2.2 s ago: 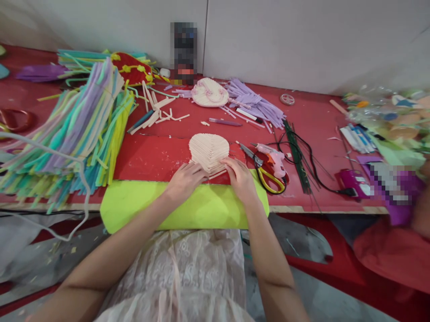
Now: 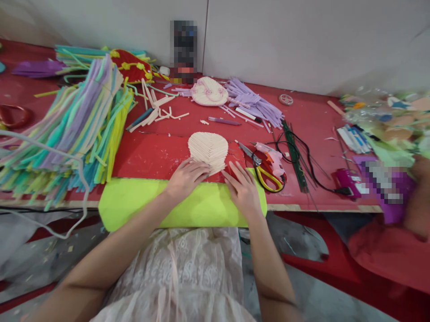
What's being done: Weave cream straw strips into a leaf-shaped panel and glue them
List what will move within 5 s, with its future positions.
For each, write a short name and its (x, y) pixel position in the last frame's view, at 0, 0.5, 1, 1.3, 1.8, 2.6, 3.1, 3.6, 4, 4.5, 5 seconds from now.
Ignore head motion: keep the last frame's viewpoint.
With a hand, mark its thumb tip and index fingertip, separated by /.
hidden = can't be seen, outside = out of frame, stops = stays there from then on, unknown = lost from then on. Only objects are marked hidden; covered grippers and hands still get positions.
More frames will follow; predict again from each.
left hand: (207, 175)/(211, 173) (207, 175)/(211, 173) (206, 175)/(210, 174) (203, 175)/(208, 169) (204, 193)/(206, 173) (204, 194)/(209, 176) (204, 195)/(209, 176) (205, 195)/(210, 176) (205, 195)/(210, 176) (194, 173)/(198, 161) (198, 143)/(195, 135)
right hand: (229, 183)/(221, 172) (229, 182)/(222, 171) (229, 182)/(223, 171) (226, 183)/(223, 169) (223, 185)/(222, 167) (224, 185)/(217, 173) (223, 185)/(217, 174) (226, 183)/(220, 172) (226, 183)/(220, 171) (232, 182)/(229, 166) (235, 180)/(232, 167)

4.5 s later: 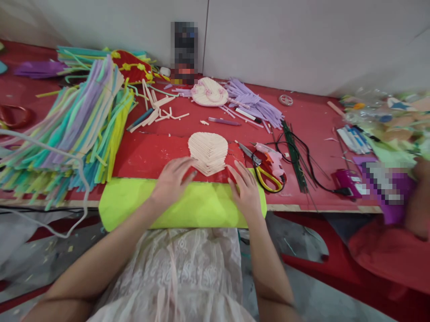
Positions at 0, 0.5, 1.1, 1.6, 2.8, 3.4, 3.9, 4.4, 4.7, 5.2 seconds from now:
cream woven leaf-shaped panel: (208, 152) (211, 153) (217, 147) (218, 144) (229, 156) (218, 150) (209, 160) (202, 166) (219, 130) (205, 158)
left hand: (194, 173)/(198, 161) (199, 143)/(196, 135) (206, 134)/(201, 124) (205, 130)/(200, 120) (205, 152)/(206, 153) (199, 151)/(198, 145) (198, 150)/(199, 142) (205, 149)/(208, 144) (200, 126)/(203, 122) (200, 172)/(210, 170)
right hand: (232, 182)/(229, 166) (235, 180)/(232, 167) (237, 179)/(234, 166) (237, 178)/(235, 166) (250, 144)/(227, 153) (227, 163)/(224, 156) (269, 163)/(261, 163) (285, 168)/(284, 168) (288, 167)/(285, 168) (284, 165)/(283, 166)

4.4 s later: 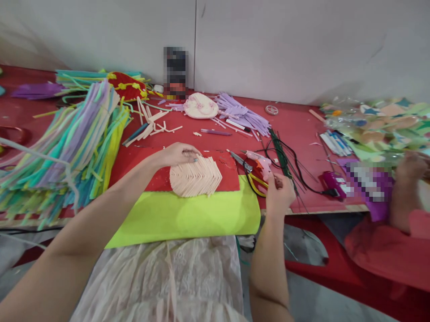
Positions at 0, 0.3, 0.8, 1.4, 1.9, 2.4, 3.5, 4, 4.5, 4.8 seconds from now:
cream woven leaf-shaped panel: (196, 176) (209, 143) (198, 169) (191, 169) (193, 175) (195, 178) (190, 168) (186, 165) (187, 166) (187, 169)
pink hot glue gun: (261, 162) (261, 162) (261, 162) (262, 162) (271, 155) (252, 150) (237, 153) (238, 153) (238, 153) (242, 154)
left hand: (198, 160)/(200, 155) (191, 141)/(193, 137) (193, 183)/(203, 180) (204, 194)/(207, 185) (184, 163)/(179, 160) (185, 165)/(183, 159) (188, 192)/(204, 182) (184, 183)/(201, 176) (199, 179)/(202, 175) (207, 168)/(208, 162)
right hand: (273, 174)/(273, 174) (275, 173)/(274, 174) (271, 172)/(271, 172) (270, 169)/(272, 171) (275, 168)/(276, 167) (245, 162)/(249, 162) (231, 165)/(235, 166) (232, 164)/(235, 166) (229, 164)/(236, 166) (232, 163)/(240, 170)

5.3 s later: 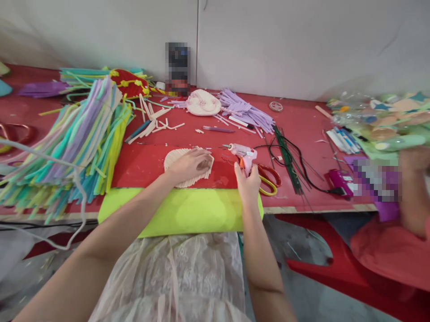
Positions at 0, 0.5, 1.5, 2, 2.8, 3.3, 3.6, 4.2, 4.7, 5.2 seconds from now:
pink hot glue gun: (245, 155) (246, 158) (238, 162) (237, 161) (238, 162) (237, 163) (237, 164) (236, 166) (236, 168) (236, 171)
right hand: (237, 164)/(243, 168) (239, 169)/(246, 171) (237, 174)/(246, 166) (238, 174)/(245, 165) (238, 176)/(246, 166) (237, 177)/(245, 167) (237, 178)/(244, 168) (237, 180)/(245, 170) (237, 182)/(244, 172) (237, 184)/(244, 175)

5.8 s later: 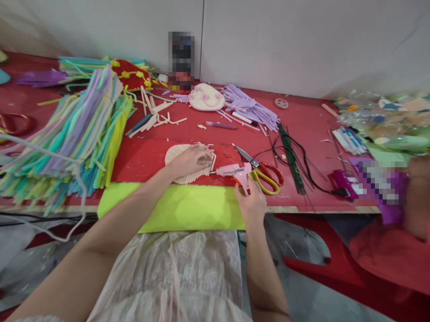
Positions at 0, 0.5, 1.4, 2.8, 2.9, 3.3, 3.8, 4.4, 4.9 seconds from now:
pink hot glue gun: (237, 172) (257, 156) (252, 151) stops
left hand: (211, 164)/(211, 162) (209, 163)/(211, 162) (210, 163)/(213, 155) (210, 163)/(214, 153) (211, 163)/(214, 153) (211, 163)/(214, 154) (211, 163)/(214, 156) stops
right hand: (239, 185)/(245, 175) (249, 167)/(263, 162) (214, 168)/(217, 167) (219, 165)/(213, 157) (219, 166)/(213, 157) (218, 166)/(212, 158) (218, 167)/(213, 158) (215, 170)/(212, 161) (215, 171)/(211, 163)

